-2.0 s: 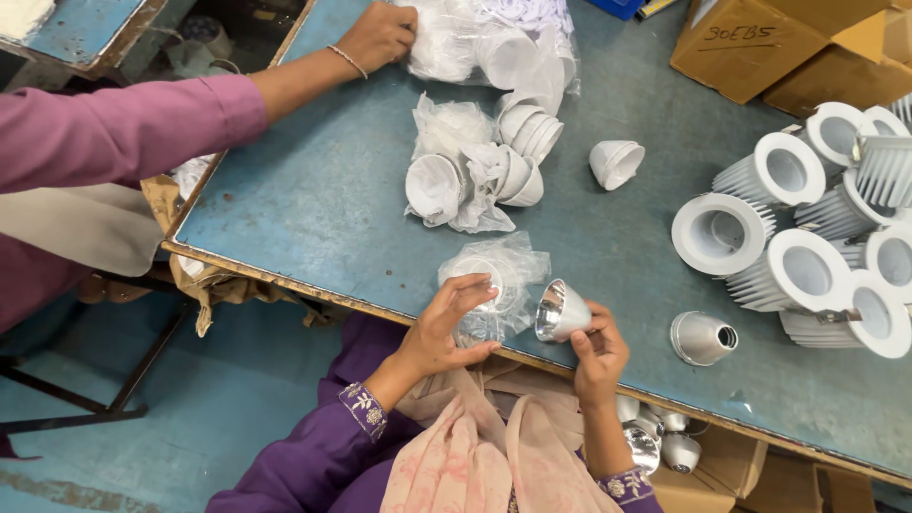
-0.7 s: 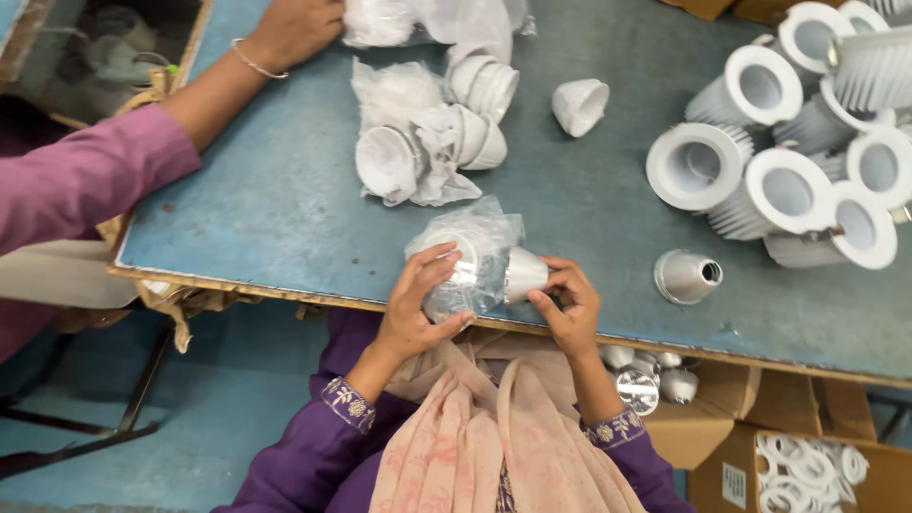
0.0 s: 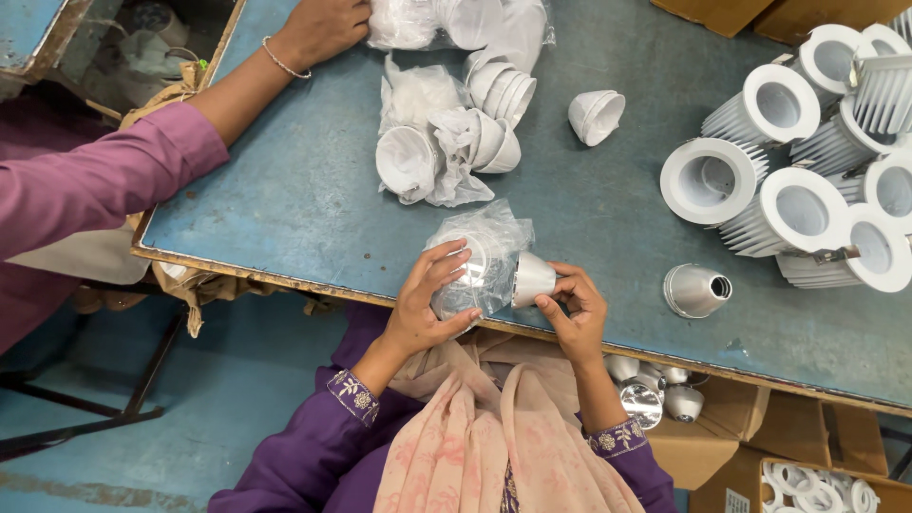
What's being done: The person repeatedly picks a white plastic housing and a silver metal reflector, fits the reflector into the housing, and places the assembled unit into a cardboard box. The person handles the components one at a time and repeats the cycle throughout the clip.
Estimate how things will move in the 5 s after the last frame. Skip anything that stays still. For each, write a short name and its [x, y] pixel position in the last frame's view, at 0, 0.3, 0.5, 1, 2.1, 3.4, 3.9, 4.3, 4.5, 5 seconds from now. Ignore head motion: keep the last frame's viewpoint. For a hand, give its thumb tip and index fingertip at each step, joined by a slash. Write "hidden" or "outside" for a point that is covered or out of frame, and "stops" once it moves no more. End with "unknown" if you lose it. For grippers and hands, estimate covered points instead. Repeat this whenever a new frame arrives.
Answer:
white reflector cup with silver interior: [532, 279] [531, 278] [530, 278] [530, 279] [530, 259] [517, 259] [516, 257] [512, 263] [512, 262] [542, 272]
left hand: [479, 315]/[467, 255] [479, 313]/[471, 252] [478, 313]/[469, 251] [475, 317]/[464, 255] [474, 314]/[460, 252] [469, 305]/[457, 245] [468, 301]/[457, 243] [469, 301]/[458, 240] [467, 295]/[454, 234] [454, 282]/[439, 242]
right hand: [540, 296]/[546, 291] [539, 295]/[545, 291] [536, 295]/[542, 290] [541, 294]/[546, 289] [551, 274]/[547, 272] [541, 271]/[538, 269] [539, 269]/[536, 267] [530, 275]/[530, 274] [532, 276]/[532, 273] [580, 292]/[548, 244]

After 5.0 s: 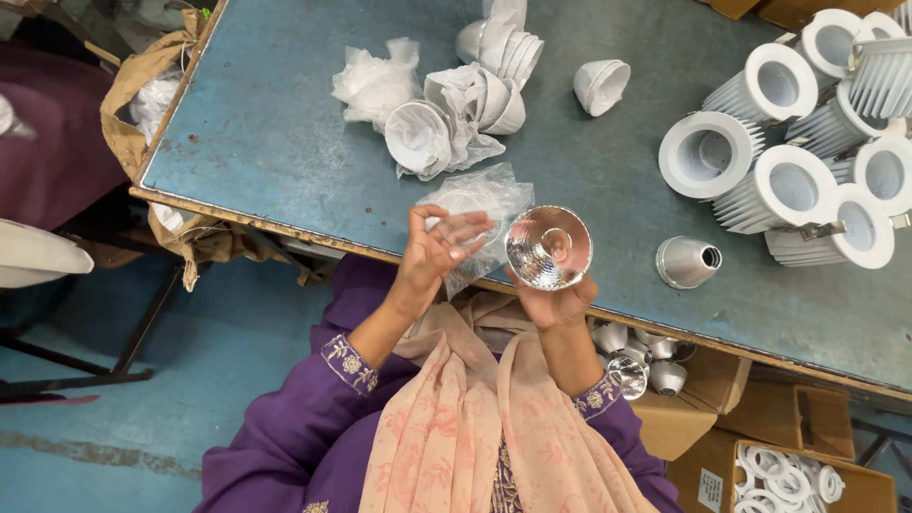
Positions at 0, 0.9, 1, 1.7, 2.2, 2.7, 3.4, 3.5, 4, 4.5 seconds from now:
white reflector cup with silver interior: [549, 248] [526, 238] [522, 245] [518, 257] [515, 268] [513, 268] [507, 273] [507, 272] [495, 287] [509, 293]
clear round plastic lens: [456, 238] [473, 246] [474, 248] [496, 257] [495, 267] [493, 267] [488, 271] [487, 270] [489, 290] [509, 300]
left hand: [461, 252]/[446, 212] [472, 276]/[466, 204] [473, 281]/[469, 209] [496, 307]/[503, 246] [493, 310]/[508, 254] [491, 312]/[507, 255] [484, 314]/[501, 256] [485, 314]/[500, 256] [496, 329]/[517, 285] [497, 312]/[502, 260]
right hand: [586, 269]/[555, 221] [544, 253]/[545, 250] [537, 262]/[540, 259] [533, 267]/[536, 266] [531, 276]/[531, 281] [529, 274]/[528, 279] [524, 276]/[521, 283] [523, 276]/[521, 283] [492, 310]/[512, 255] [509, 302]/[515, 261]

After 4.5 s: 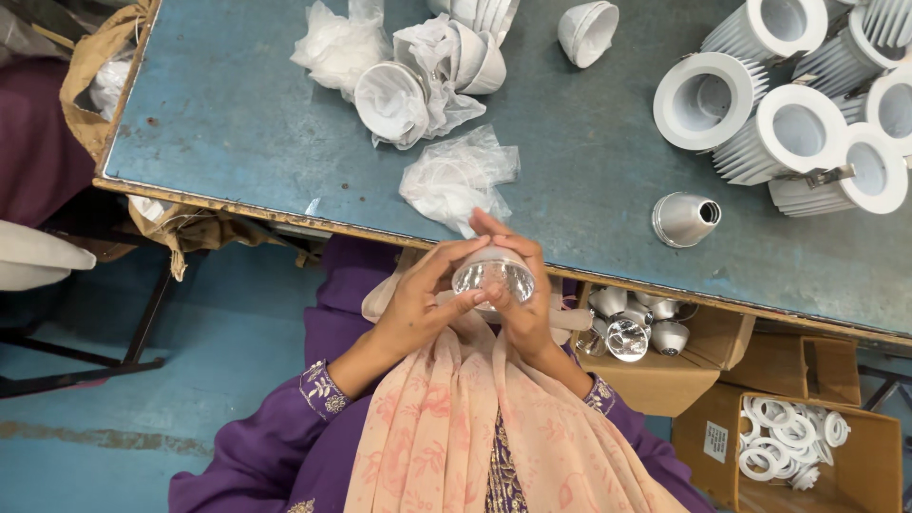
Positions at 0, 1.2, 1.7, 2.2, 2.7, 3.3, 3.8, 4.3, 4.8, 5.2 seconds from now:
white reflector cup with silver interior: [493, 275] [447, 314] [464, 275] [481, 295] [483, 300] [476, 303] [488, 291] [609, 325] [636, 318] hidden
clear round plastic lens: [493, 282] [448, 322] [464, 278] [483, 303] [484, 310] [477, 312] [488, 306] [606, 326] [633, 320] hidden
left hand: [482, 295]/[483, 241] [440, 261]/[449, 246] [463, 294]/[454, 238] [478, 319]/[474, 264] [480, 324]/[473, 274] [484, 327]/[471, 279] [484, 317]/[478, 264] [486, 363]/[526, 288] [475, 415]/[525, 347] [513, 385]/[551, 338]
right hand: [492, 285]/[497, 241] [464, 287]/[470, 274] [481, 279]/[488, 242] [480, 292]/[481, 274] [484, 310]/[481, 284] [483, 306]/[479, 292] [486, 312]/[490, 271] [614, 313]/[612, 303] [640, 310]/[656, 304] [596, 288]/[624, 269]

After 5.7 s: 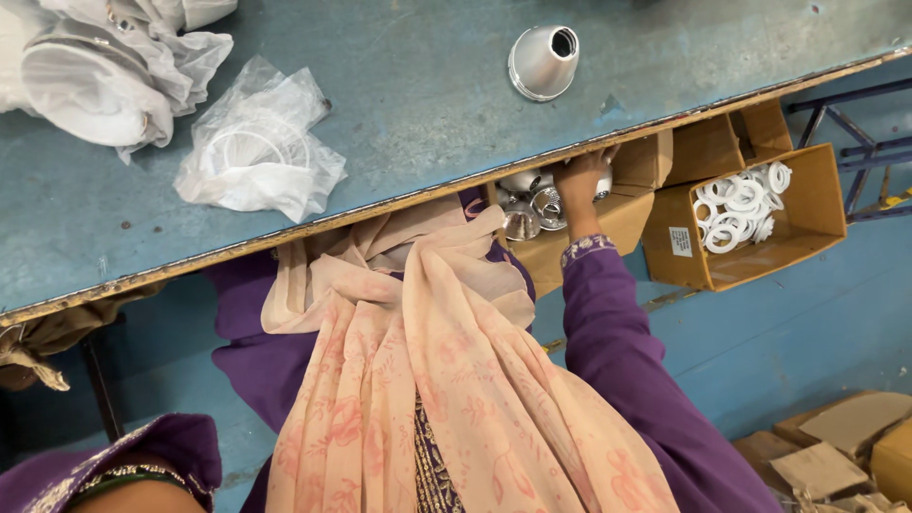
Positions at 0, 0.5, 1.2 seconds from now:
left hand: [408, 336]/[429, 289] [432, 304]/[453, 278] outside
right hand: [548, 149]/[570, 123] [514, 192]/[530, 174] [491, 198]/[491, 185]

